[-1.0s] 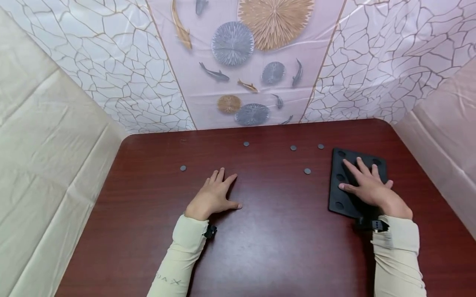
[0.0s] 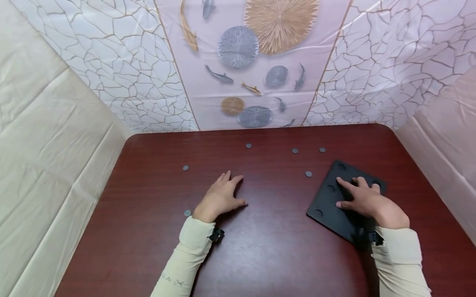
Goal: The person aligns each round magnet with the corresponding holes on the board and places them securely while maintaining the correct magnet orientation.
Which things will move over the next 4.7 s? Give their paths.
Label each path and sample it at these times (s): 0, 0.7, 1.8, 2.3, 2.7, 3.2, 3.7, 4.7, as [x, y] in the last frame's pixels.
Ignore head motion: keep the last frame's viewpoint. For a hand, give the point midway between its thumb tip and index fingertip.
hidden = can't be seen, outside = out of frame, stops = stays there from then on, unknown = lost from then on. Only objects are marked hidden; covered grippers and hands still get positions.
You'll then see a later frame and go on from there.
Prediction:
black rectangular board with six holes: [347, 202] [334, 208] [312, 217] [292, 218] [278, 215] [269, 210] [260, 200] [253, 183]
left hand: [251, 188] [292, 201] [276, 206] [256, 201] [246, 194] [238, 191] [230, 184] [227, 178]
right hand: [342, 191] [338, 193] [334, 189] [325, 200] [313, 202] [304, 199] [295, 188] [289, 177]

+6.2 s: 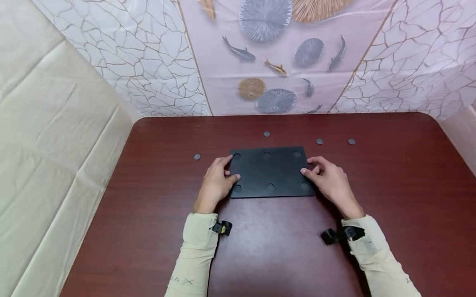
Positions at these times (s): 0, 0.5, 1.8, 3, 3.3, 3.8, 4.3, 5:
left hand: [241, 164] [242, 162] [217, 163] [239, 169] stops
right hand: [309, 165] [309, 165] [307, 163] [314, 162] [332, 157] [337, 165] [336, 168] [336, 169]

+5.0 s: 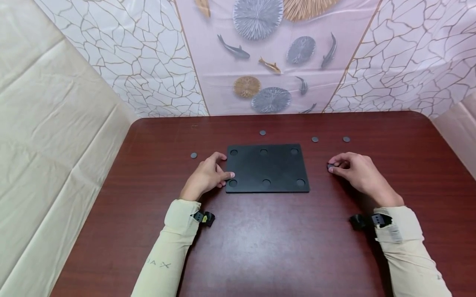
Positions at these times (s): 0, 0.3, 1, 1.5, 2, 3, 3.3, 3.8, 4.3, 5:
small round gray magnet: [329, 165] [326, 162] [318, 156] [307, 155] [296, 149] [269, 148] [262, 148] [249, 149] [242, 148] [236, 149]
right hand: [332, 166] [330, 163] [321, 156] [310, 154] [298, 150] [273, 148] [266, 148] [253, 149] [245, 149] [240, 149]

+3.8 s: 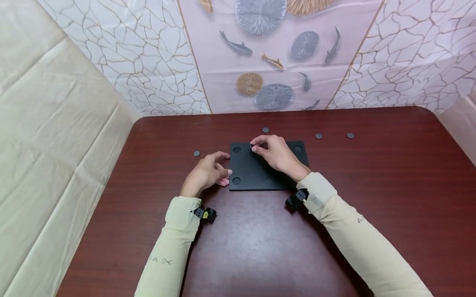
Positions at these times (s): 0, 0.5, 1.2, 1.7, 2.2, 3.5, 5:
small round gray magnet: [252, 146] [245, 146] [239, 147] [237, 148] [236, 149] hidden [237, 150]
right hand: [256, 147] [249, 146] [243, 147] [241, 149] [240, 150] [240, 154] [285, 143]

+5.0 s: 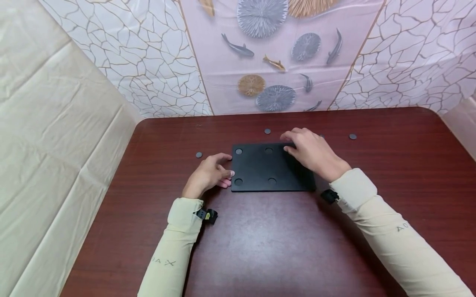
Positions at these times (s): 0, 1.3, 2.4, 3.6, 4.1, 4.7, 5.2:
small round gray magnet: [321, 137] hidden hidden [314, 135] [303, 136] [293, 138] [285, 139]
right hand: [287, 144] [316, 139] [325, 143] [318, 137] [308, 138] [297, 140] [289, 141]

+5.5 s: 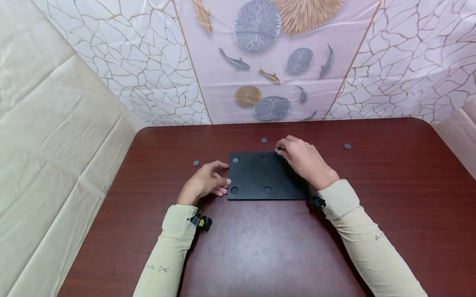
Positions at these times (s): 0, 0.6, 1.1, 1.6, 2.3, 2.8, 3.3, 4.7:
small round gray magnet: [277, 148] [266, 158] stops
right hand: [281, 151] [270, 159] [269, 160] [269, 160] [270, 160] [277, 159] [292, 155] [304, 165]

